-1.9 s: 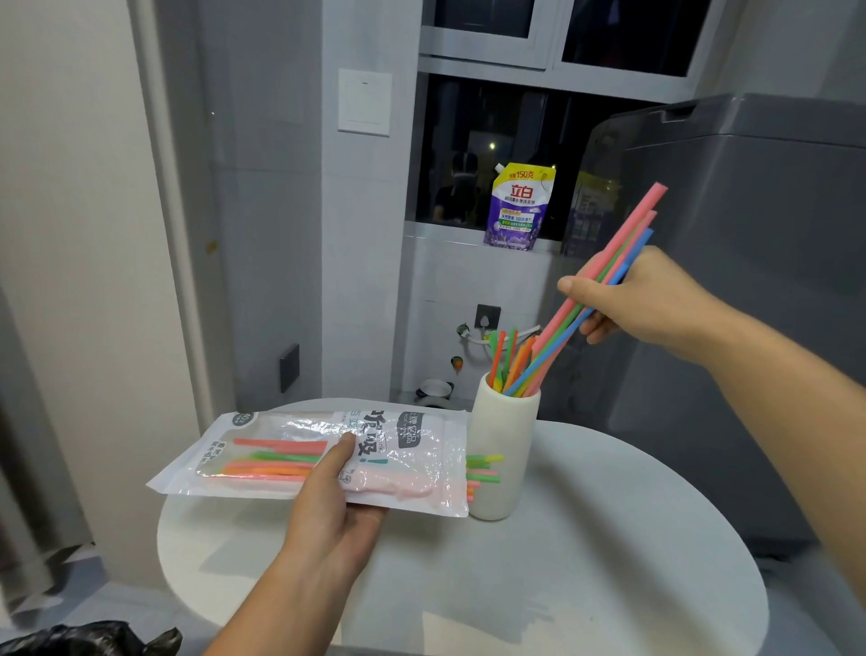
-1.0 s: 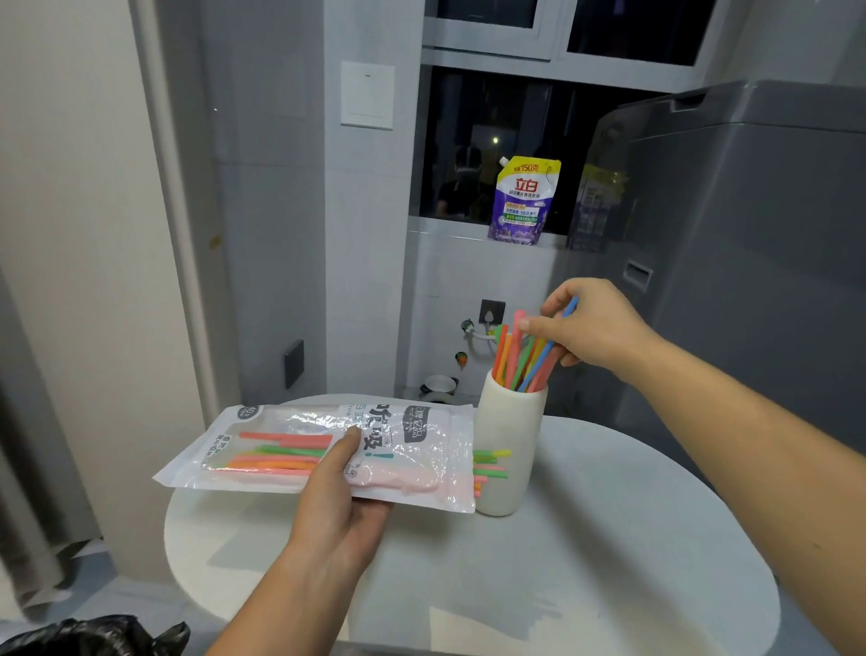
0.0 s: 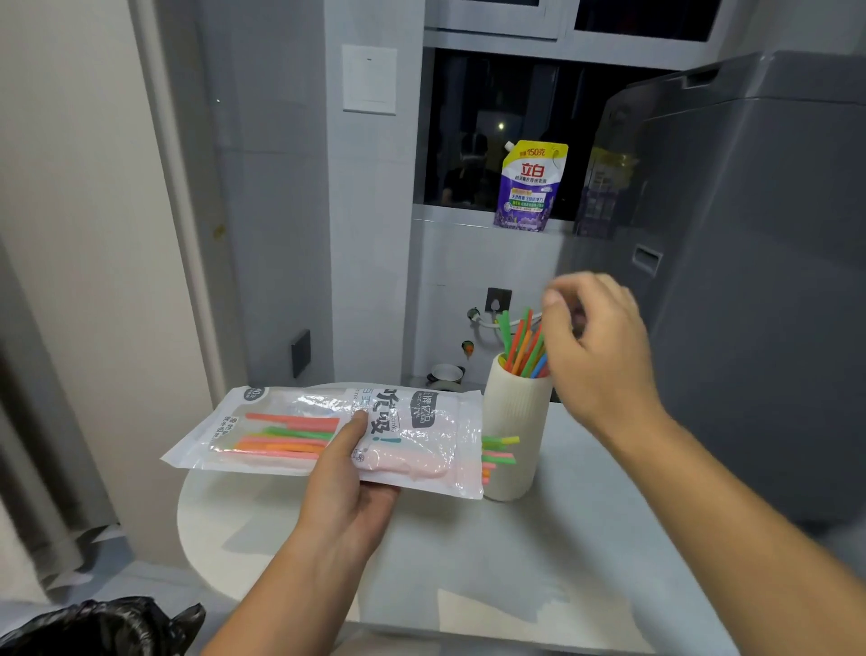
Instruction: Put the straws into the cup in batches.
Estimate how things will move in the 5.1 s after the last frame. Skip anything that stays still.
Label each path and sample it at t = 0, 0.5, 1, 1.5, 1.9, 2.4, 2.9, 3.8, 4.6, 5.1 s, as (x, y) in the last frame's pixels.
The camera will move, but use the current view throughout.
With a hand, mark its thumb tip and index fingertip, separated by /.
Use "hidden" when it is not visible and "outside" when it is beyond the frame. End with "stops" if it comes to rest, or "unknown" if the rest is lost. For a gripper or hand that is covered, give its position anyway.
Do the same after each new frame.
plastic straw bag: (336, 438) (323, 425) (313, 431) (317, 439) (313, 438) (315, 439) (314, 437) (334, 439) (308, 439) (311, 438)
bunch of green, yellow and pink straws: (390, 444) (368, 434) (392, 443) (435, 445) (437, 443) (481, 439) (489, 440) (508, 412) (615, 322) (680, 278)
left hand: (378, 412)/(390, 403) (371, 404)/(377, 391) (365, 412)/(371, 399) (365, 418)/(376, 408) (362, 416)/(371, 404) (363, 417)/(370, 406) (361, 415)/(370, 404) (376, 417)/(384, 404) (349, 414)/(356, 402) (355, 415)/(362, 402)
right hand: (553, 293)/(539, 297) (496, 426)/(479, 465) (510, 433)/(503, 453) (515, 416)/(516, 450) (513, 425)/(501, 439) (539, 416)/(527, 448) (513, 420)/(495, 440) (506, 390)/(487, 410) (607, 288)/(591, 322) (665, 243)/(651, 281)

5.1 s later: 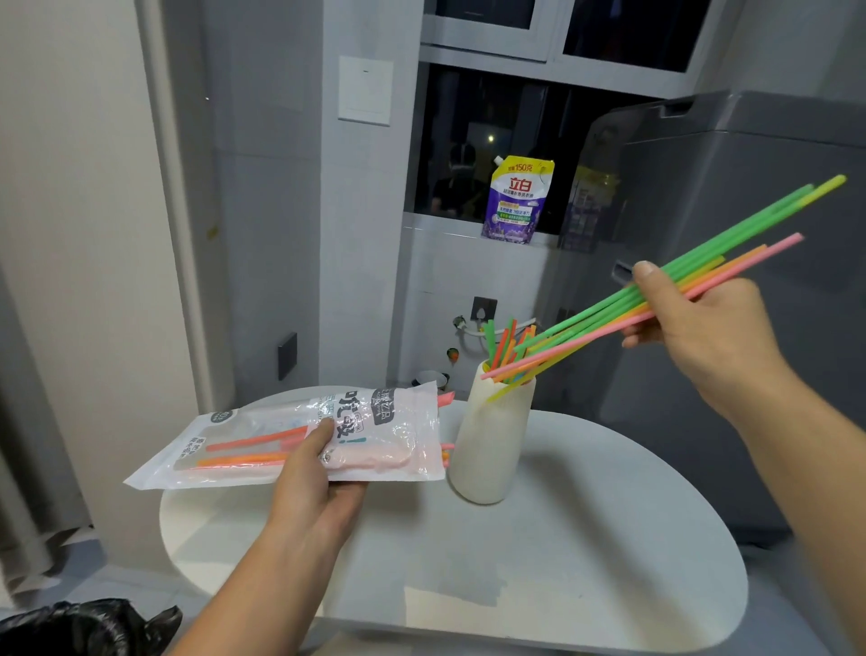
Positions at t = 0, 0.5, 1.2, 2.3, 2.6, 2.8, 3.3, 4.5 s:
plastic straw bag: (300, 438) (304, 438) (308, 439) (315, 435) (317, 436) (317, 437) (316, 437) (327, 393)
bunch of green, yellow and pink straws: (652, 295) (650, 256) (620, 263) (538, 317) (532, 324) (531, 327) (514, 347) hidden
left hand: (344, 417)/(351, 404) (353, 420)/(360, 406) (354, 419)/(363, 407) (359, 417)/(368, 404) (361, 418)/(369, 408) (362, 418)/(372, 407) (361, 417)/(371, 406) (390, 410)/(384, 398)
right hand: (639, 262)/(626, 297) (626, 227)/(619, 261) (590, 239)/(598, 262) (503, 320)/(523, 330) (500, 304)/(536, 268) (522, 271)/(576, 221) (513, 296)/(518, 298) (481, 468)/(437, 472)

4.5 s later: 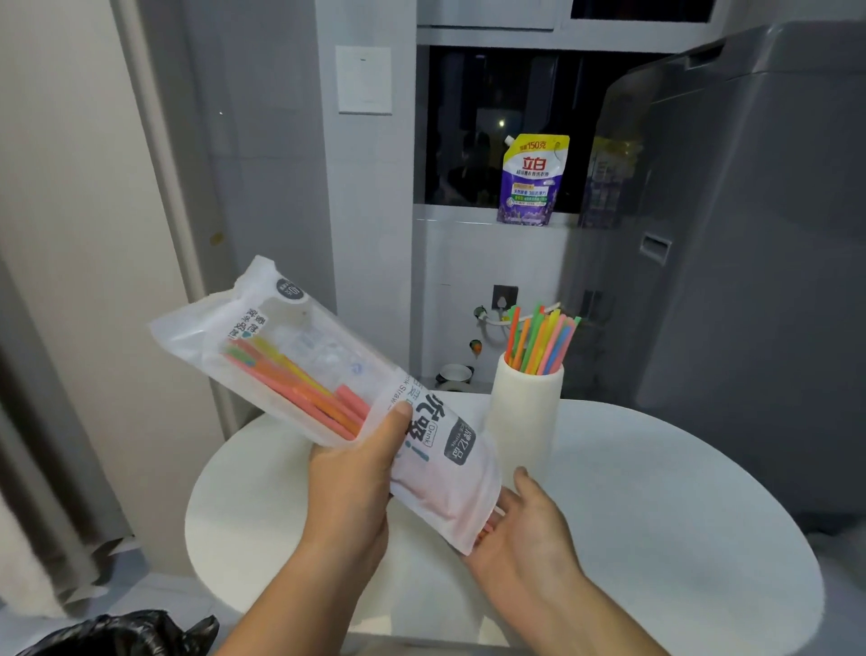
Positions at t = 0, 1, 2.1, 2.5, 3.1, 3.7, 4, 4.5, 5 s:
plastic straw bag: (338, 395) (329, 448) (356, 447) (343, 442) (320, 439) (332, 443) (334, 443) (340, 444) (346, 445)
bunch of pink and red straws: (422, 457) (452, 439) (511, 405) (542, 397) (650, 303) (631, 282) (603, 287) (563, 306) (535, 342)
bunch of blue, yellow and pink straws: hidden (363, 459) (392, 458) (378, 454) (353, 448) (367, 451) (370, 451) (375, 452) (379, 453)
left hand: (406, 410)/(400, 398) (375, 424)/(379, 412) (398, 426)/(408, 414) (382, 423)/(392, 411) (362, 418)/(372, 407) (376, 422)/(386, 410) (377, 423)/(389, 411) (382, 423)/(396, 413) (387, 421)/(399, 413)
right hand: (510, 467)/(462, 473) (520, 438)/(513, 437) (556, 371)/(533, 387) (594, 361)/(564, 380) (710, 242)/(683, 274) (647, 227)/(644, 252) (609, 235)/(611, 260) (543, 275)/(557, 300) (526, 302)/(529, 284)

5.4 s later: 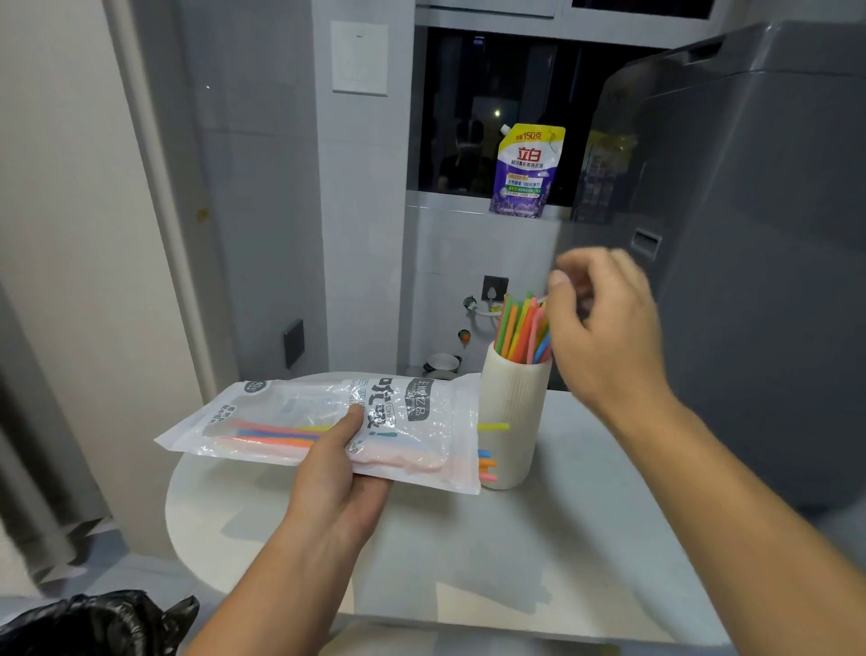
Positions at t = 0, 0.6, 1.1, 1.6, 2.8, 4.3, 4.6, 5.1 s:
plastic straw bag: (332, 429) (323, 377) (286, 415) (294, 422) (301, 426) (322, 428) (314, 427) (303, 424)
bunch of blue, yellow and pink straws: (363, 437) (375, 428) (352, 442) (368, 451) (453, 432) (501, 405) (528, 398) (607, 356)
left hand: (371, 405)/(383, 394) (392, 395)/(386, 379) (342, 400)/(352, 392) (348, 403)/(355, 396) (348, 402)/(360, 395) (360, 406)/(372, 399) (352, 406)/(363, 396) (341, 403)/(352, 395)
right hand: (558, 272)/(551, 271) (500, 450)/(453, 451) (470, 444)/(456, 459) (467, 453)/(465, 461) (526, 409)/(528, 411) (542, 381)/(523, 397) (572, 370)/(551, 383) (660, 316)/(640, 337)

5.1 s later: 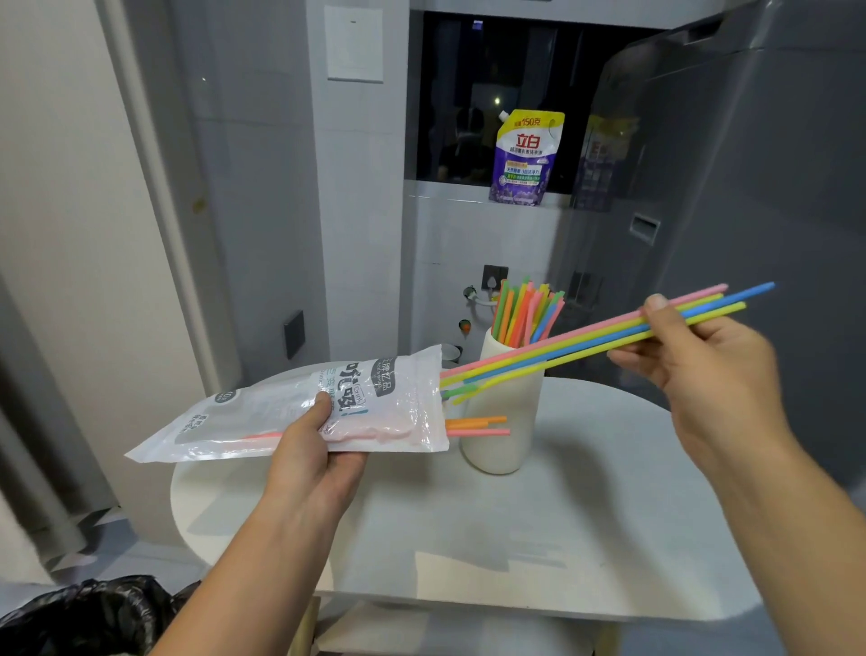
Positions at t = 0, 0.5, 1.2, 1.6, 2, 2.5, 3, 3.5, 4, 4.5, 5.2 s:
plastic straw bag: (303, 410) (309, 414) (310, 412) (313, 412) (316, 411) (319, 411) (320, 411) (316, 411) (331, 374) (324, 335) (285, 353)
bunch of blue, yellow and pink straws: (602, 338) (664, 242) (620, 236) (595, 245) (576, 239) (544, 284) (528, 304) hidden hidden hidden hidden
bunch of purple, green, orange and pink straws: (376, 433) (386, 438) (390, 438) (390, 439) (391, 439) (394, 440) (394, 441) (395, 441) (385, 424) (377, 422) (377, 437)
left hand: (341, 390)/(351, 381) (349, 394)/(361, 385) (351, 391)/(358, 380) (352, 391)/(360, 381) (353, 390)/(361, 379) (356, 390)/(364, 380) (359, 392)/(368, 383) (356, 388)/(366, 382) (394, 377)/(400, 368) (398, 370)/(392, 349) (344, 356)/(351, 346)
right hand: (656, 296)/(635, 319) (688, 187)/(678, 211) (631, 186)/(630, 199) (600, 204)/(603, 214) (573, 189)/(580, 194) (521, 272)/(540, 289) (521, 265)/(542, 210) (556, 290)/(549, 278) (523, 440)/(477, 437) (469, 457)/(436, 473) (464, 445)/(455, 462)

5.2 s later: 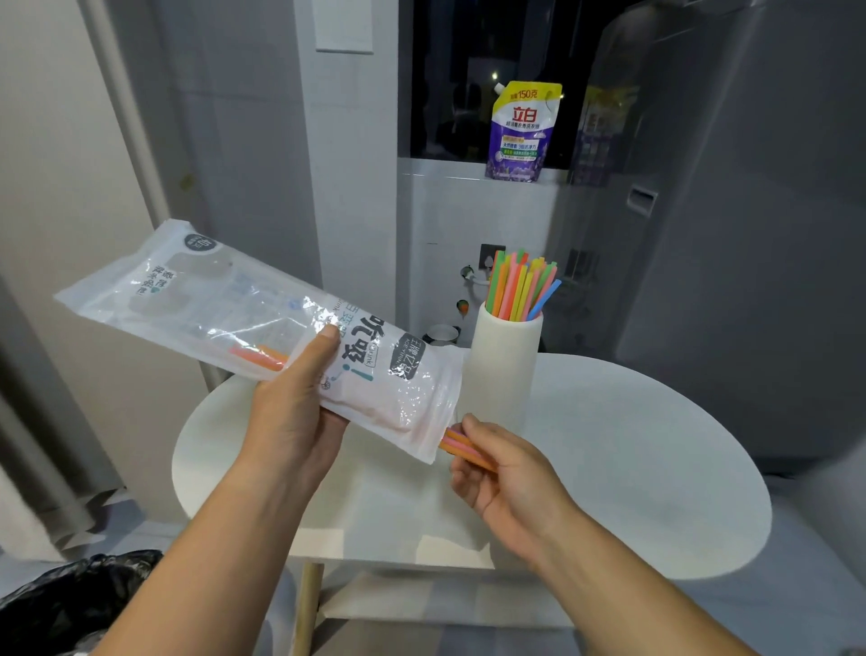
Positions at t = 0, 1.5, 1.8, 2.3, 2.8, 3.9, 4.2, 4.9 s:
plastic straw bag: (277, 329) (323, 368) (304, 377) (280, 377) (290, 379) (297, 378) (301, 379) (314, 379)
bunch of purple, green, orange and pink straws: (372, 410) (491, 367) (529, 344) (613, 275) (662, 223) (602, 211) (565, 219) (522, 279)
left hand: (336, 331)/(344, 322) (365, 353)/(373, 338) (348, 352)/(354, 343) (327, 352)/(337, 342) (338, 357)/(348, 346) (343, 355)/(351, 344) (346, 354)/(352, 344) (357, 358)/(365, 347)
right hand: (458, 417)/(450, 433) (507, 352)/(488, 357) (553, 322)/(536, 335) (637, 244)/(624, 261) (655, 198)/(653, 202) (587, 191)/(591, 199) (547, 212)/(556, 222) (502, 209)/(530, 129)

